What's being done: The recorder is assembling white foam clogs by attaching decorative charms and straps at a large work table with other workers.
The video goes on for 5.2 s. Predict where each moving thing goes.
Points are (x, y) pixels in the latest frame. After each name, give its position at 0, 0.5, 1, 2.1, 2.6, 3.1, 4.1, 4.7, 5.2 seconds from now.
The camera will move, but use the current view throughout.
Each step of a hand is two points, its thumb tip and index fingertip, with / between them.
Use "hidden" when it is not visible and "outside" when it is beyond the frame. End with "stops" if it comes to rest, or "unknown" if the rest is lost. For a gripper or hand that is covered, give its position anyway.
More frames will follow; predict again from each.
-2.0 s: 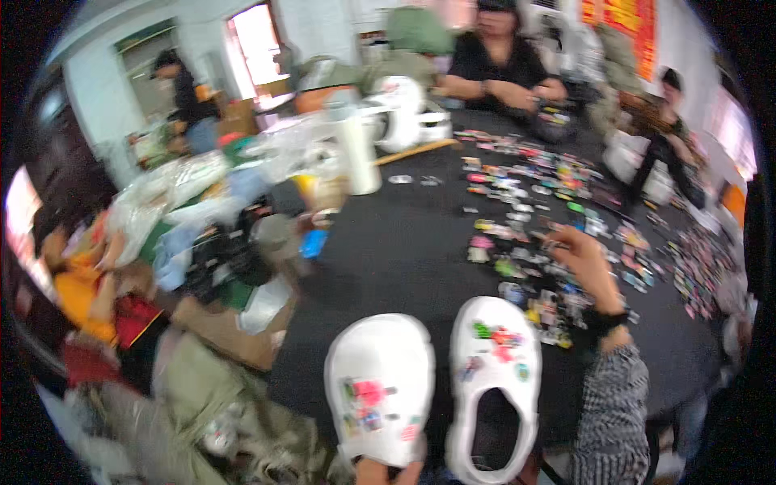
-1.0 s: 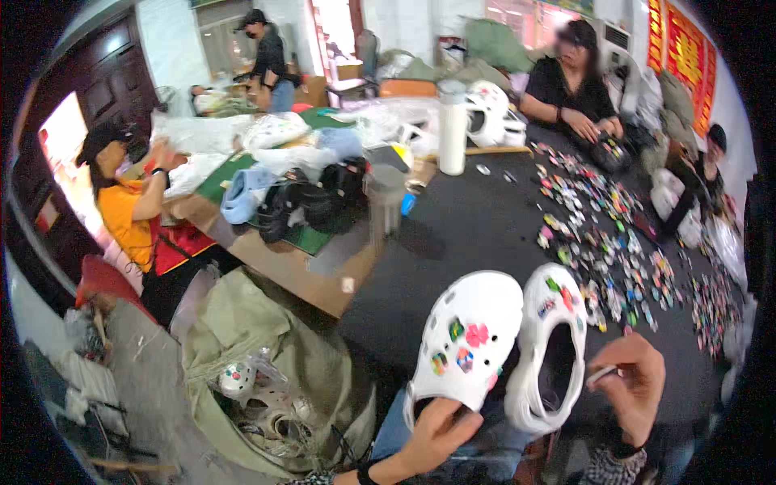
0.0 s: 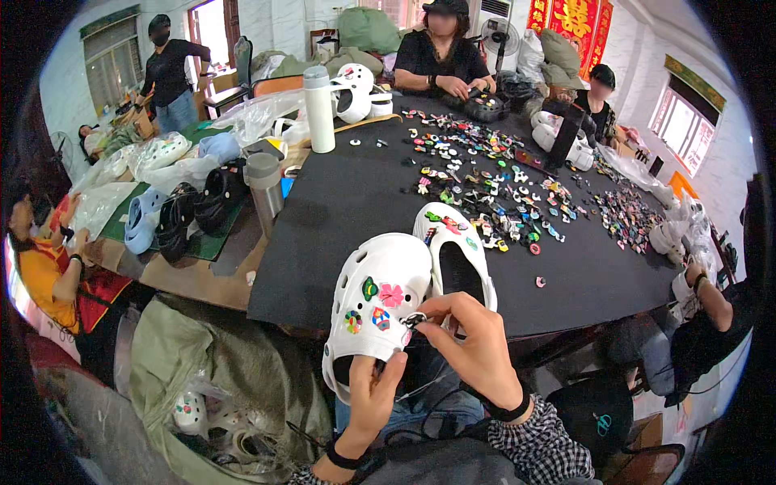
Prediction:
white clog with pink flower charm: (378, 313) (378, 312) (370, 311) (364, 311) (364, 310) (359, 311) (340, 312) stops
black and white charm: (413, 320) (412, 322) (409, 335) (390, 337) (387, 341) (491, 176) (457, 190) hidden hidden
left hand: (398, 357)/(390, 330) (402, 359)/(403, 348) (402, 363)/(402, 354) (389, 368)/(387, 352) (382, 375)/(382, 357) (378, 373)/(376, 361) (354, 382)/(351, 374) (354, 388)/(345, 377) (354, 398)/(346, 379)
right hand: (424, 328)/(429, 312) (423, 329)/(424, 312) (419, 342)/(421, 328) (400, 347)/(399, 329) (398, 350)/(395, 330) (501, 177)/(506, 170) (471, 191)/(457, 184) (463, 198)/(453, 191) (460, 194)/(456, 189)

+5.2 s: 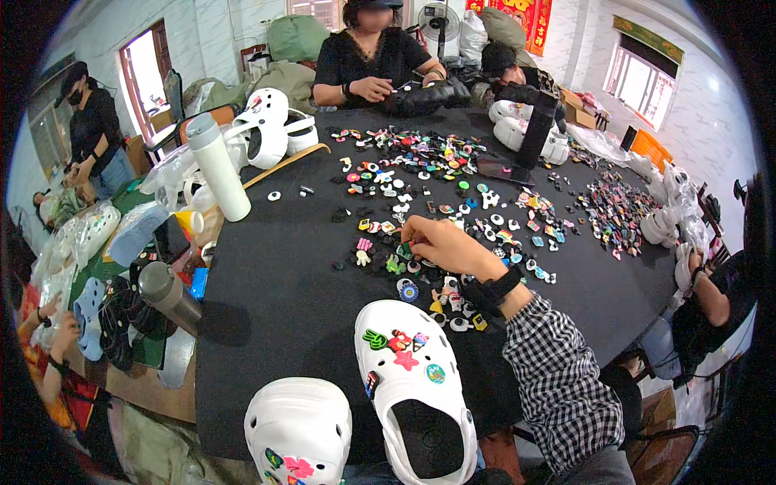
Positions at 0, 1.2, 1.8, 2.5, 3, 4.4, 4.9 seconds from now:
white clog with pink flower charm: (298, 436) (306, 444) (305, 434) (313, 447) (324, 451) (309, 465) (309, 466)
green GOLF lettering charm: hidden hidden (471, 305) outside outside outside outside
left hand: outside outside outside/(337, 471) outside/(350, 473) outside/(371, 479) outside/(380, 477) outside/(377, 477)
right hand: (414, 249)/(408, 241) (413, 245)/(412, 236) (479, 309)/(470, 297) outside outside outside/(249, 432) (361, 484)/(287, 441)

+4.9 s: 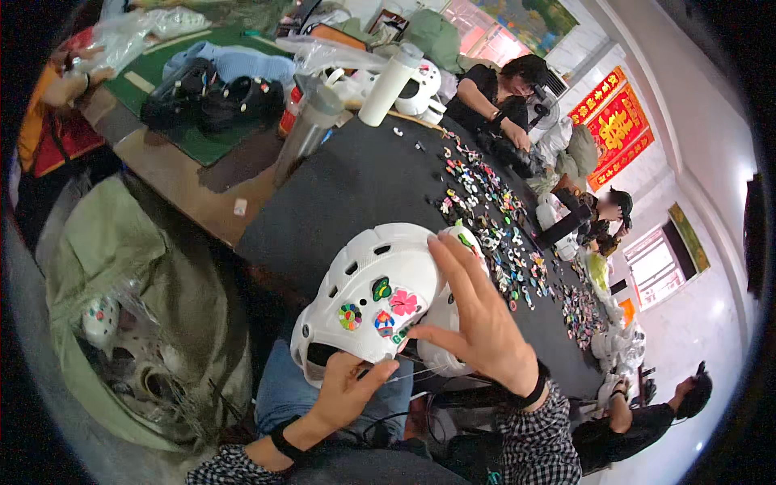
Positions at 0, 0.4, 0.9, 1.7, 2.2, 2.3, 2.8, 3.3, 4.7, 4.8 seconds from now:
white clog with pink flower charm: (370, 303) (380, 301) (391, 301) (434, 293) (429, 285) (428, 287) (441, 289) (427, 290) (156, 113) (156, 113)
white clog with pink star charm: (451, 303) (451, 303) (451, 303) (459, 307) (461, 312) (461, 310) (462, 311) (473, 300) (189, 99) (189, 99)
green GOLF lettering charm: (400, 336) (391, 322) (393, 317) (436, 275) (433, 266) (434, 270) (447, 272) (449, 266) hidden hidden
left hand: (396, 366)/(398, 351) (383, 357)/(384, 343) (387, 349)/(388, 339) (425, 315)/(425, 318) (428, 315)/(418, 310) (421, 319)/(408, 311) (375, 355)/(395, 334) (396, 395)/(376, 352) (144, 328)/(145, 326) (139, 321)/(143, 321)
right hand: (422, 329)/(441, 242) (454, 365)/(470, 326) (411, 397)/(426, 351) (399, 378)/(392, 360) (395, 383)/(396, 366) (383, 385)/(398, 364) (379, 381)/(398, 364) (387, 380)/(419, 365) (222, 178)/(195, 167) (222, 192)/(193, 182)

